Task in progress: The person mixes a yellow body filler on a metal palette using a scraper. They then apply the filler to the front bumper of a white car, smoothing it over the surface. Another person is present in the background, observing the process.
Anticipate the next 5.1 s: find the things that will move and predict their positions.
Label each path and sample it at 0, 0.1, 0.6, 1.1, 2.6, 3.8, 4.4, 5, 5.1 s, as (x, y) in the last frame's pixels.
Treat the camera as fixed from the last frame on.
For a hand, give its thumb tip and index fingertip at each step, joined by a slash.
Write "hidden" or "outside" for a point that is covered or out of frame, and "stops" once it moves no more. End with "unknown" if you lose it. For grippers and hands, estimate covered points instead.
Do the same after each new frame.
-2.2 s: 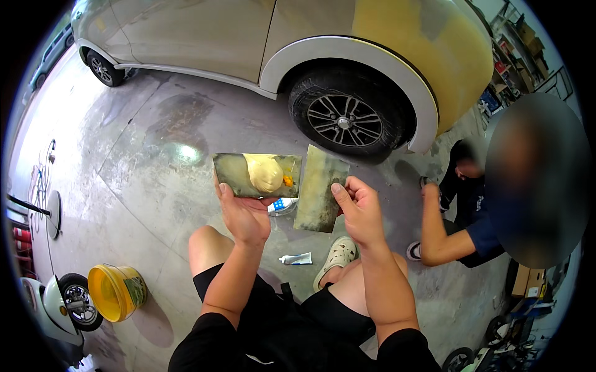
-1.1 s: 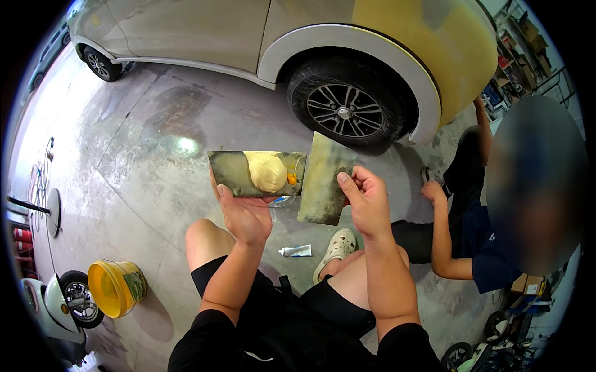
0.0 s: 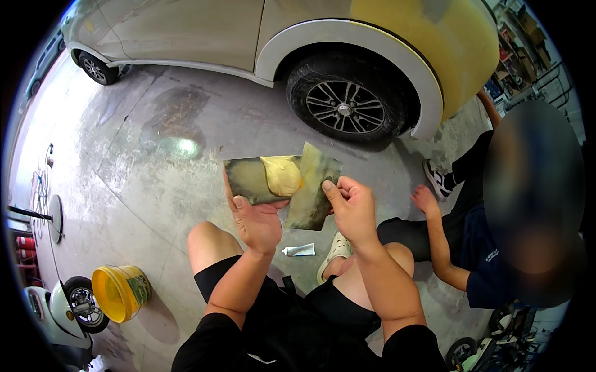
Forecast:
metal mixing palette: (264, 179) (272, 182) (320, 210) (301, 193) (284, 178) (264, 176) (306, 194) stops
flat metal scraper: (314, 188) (313, 188) (352, 156) (357, 162) (336, 188) (343, 181) (325, 172) (377, 155) (368, 158)
left hand: (234, 199)/(228, 168) (246, 201)/(239, 169) (290, 203)/(299, 179) (273, 186)/(285, 184) (260, 201)/(282, 194) (224, 190)/(244, 179) (283, 198)/(289, 175) (277, 190)/(291, 186) (272, 185)/(290, 183)
right hand: (326, 183)/(340, 202) (325, 183)/(338, 203) (376, 155)/(370, 166) (367, 182)/(365, 166) (327, 198)/(322, 181) (361, 182)/(360, 195) (337, 176)/(331, 186) (402, 161)/(394, 153) (393, 167)/(383, 157)

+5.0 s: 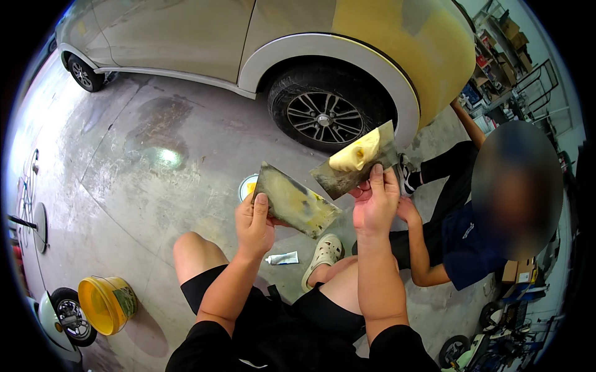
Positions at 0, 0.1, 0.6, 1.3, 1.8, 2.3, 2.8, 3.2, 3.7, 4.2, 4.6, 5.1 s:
metal mixing palette: (293, 201) (292, 197) (261, 190) (265, 185) (280, 195) (252, 183) (301, 208) (297, 207) (275, 187) (278, 187) (281, 197) (263, 183)
flat metal scraper: (356, 161) (347, 164) (308, 191) (285, 188) (331, 187) (323, 187) (316, 178) (335, 181) (313, 195) (307, 188) (319, 190) (303, 193)
left hand: (262, 196)/(275, 193) (257, 192)/(274, 190) (231, 194)/(247, 192) (252, 204)/(269, 199) (248, 192)/(264, 189) (215, 200)/(229, 185) (287, 214)/(289, 190) (271, 198)/(282, 202) (254, 200)/(274, 195) (254, 200)/(274, 195) (243, 190)/(260, 190) (229, 199)/(237, 171)
right hand: (380, 165)/(372, 159) (371, 172)/(362, 163) (324, 196)/(322, 185) (299, 207)/(292, 191) (339, 198)/(340, 182) (336, 187)/(334, 194) (331, 178)/(329, 186) (344, 195)/(344, 197) (320, 207)/(314, 186) (311, 207)/(303, 188) (327, 201)/(325, 186) (322, 190)/(320, 200)

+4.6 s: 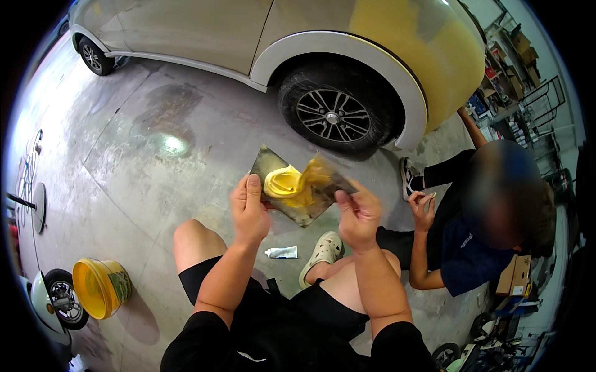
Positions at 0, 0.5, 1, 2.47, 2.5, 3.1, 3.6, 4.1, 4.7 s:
metal mixing palette: (289, 187) (272, 171) (302, 196) (278, 191) (276, 191) (241, 208) (264, 239) (284, 196) (258, 168)
flat metal scraper: (327, 181) (310, 185) (362, 156) (310, 196) (310, 197) (276, 239) (283, 238) (355, 161) (329, 182)
left hand: (251, 177)/(268, 179) (237, 184)/(246, 159) (269, 185)/(285, 182) (246, 182)/(260, 180) (244, 184)/(257, 180) (233, 177)/(239, 197) (248, 191)/(261, 200) (247, 175)/(264, 183) (217, 170)/(239, 166)
right hand: (333, 194)/(333, 178) (329, 183)/(326, 193) (380, 161)/(372, 161) (325, 205)/(321, 193) (324, 207)/(320, 195) (286, 219)/(277, 225) (289, 215)/(279, 224) (377, 169)/(369, 167) (338, 188)/(342, 196)

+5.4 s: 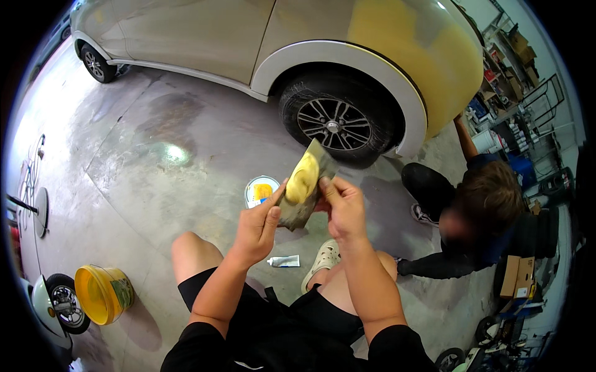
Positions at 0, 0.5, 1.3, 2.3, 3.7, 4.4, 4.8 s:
metal mixing palette: (293, 210) (279, 196) (279, 182) (270, 196) (266, 181) (268, 185) (273, 183)
flat metal scraper: (310, 180) (305, 185) (311, 183) (303, 197) (327, 176) (288, 190) (288, 189)
left hand: (278, 205)/(283, 181) (249, 184)/(261, 187) (256, 196)/(272, 194) (235, 190)/(250, 193) (238, 191)/(256, 186) (251, 203)/(269, 199) (250, 203)/(268, 200)
right hand: (324, 179)/(319, 189) (318, 194)/(312, 191) (323, 199)/(320, 180) (313, 206)/(308, 195) (335, 194)/(330, 186) (309, 207)/(302, 191) (303, 210)/(293, 193)

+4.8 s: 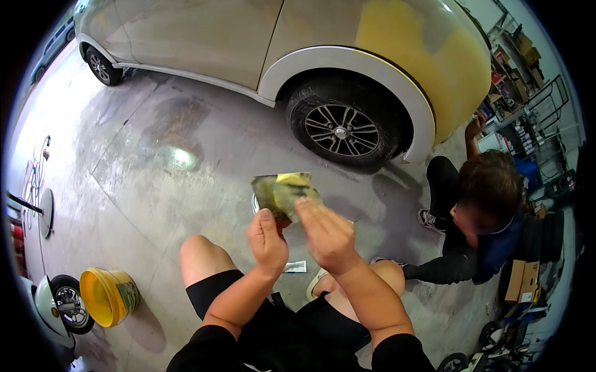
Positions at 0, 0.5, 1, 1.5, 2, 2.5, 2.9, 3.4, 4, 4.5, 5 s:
metal mixing palette: (281, 193) (275, 207) (280, 198) (302, 213) (278, 191) (276, 197) (294, 209) (268, 197) (321, 227) (281, 205) (275, 196)
flat metal scraper: (296, 199) (307, 210) (303, 207) (346, 179) (291, 211) (297, 205) (335, 200) (321, 208) (357, 190) (315, 210) (290, 207)
left hand: (258, 213)/(276, 210) (243, 200)/(255, 207) (256, 211)/(266, 192) (270, 203)/(284, 204) (256, 210)/(273, 203) (255, 210)/(273, 205) (255, 204)/(272, 209) (232, 207)/(247, 196) (307, 231)/(313, 209) (248, 200)/(261, 200) (252, 209)/(273, 208)
right hand: (312, 220)/(302, 203) (320, 224)/(313, 211) (320, 202)/(316, 212) (362, 193)/(355, 202) (304, 229)/(297, 212) (320, 224)/(315, 205) (346, 211)/(347, 199) (340, 202)/(339, 214) (383, 189)/(379, 200) (330, 214)/(324, 206) (310, 224)/(303, 212)

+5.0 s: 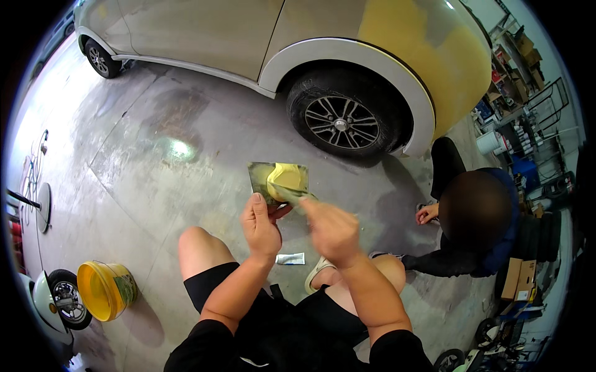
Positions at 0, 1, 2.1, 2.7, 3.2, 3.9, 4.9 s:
metal mixing palette: (278, 183) (278, 184) (282, 184) (295, 190) (268, 182) (308, 207) (281, 186)
flat metal scraper: (293, 194) (311, 200) (295, 195) (345, 197) (340, 192) (365, 170) (314, 197)
left hand: (255, 196)/(276, 195) (247, 198)/(261, 178) (261, 199)/(280, 195) (262, 198)/(283, 193) (227, 188)/(248, 187) (273, 192)/(290, 193) (258, 198)/(276, 195)
right hand: (313, 212)/(307, 199) (331, 193)/(326, 203) (323, 215)/(317, 199) (358, 207)/(359, 193) (352, 198)/(350, 201) (393, 177)/(385, 180) (323, 211)/(319, 194)

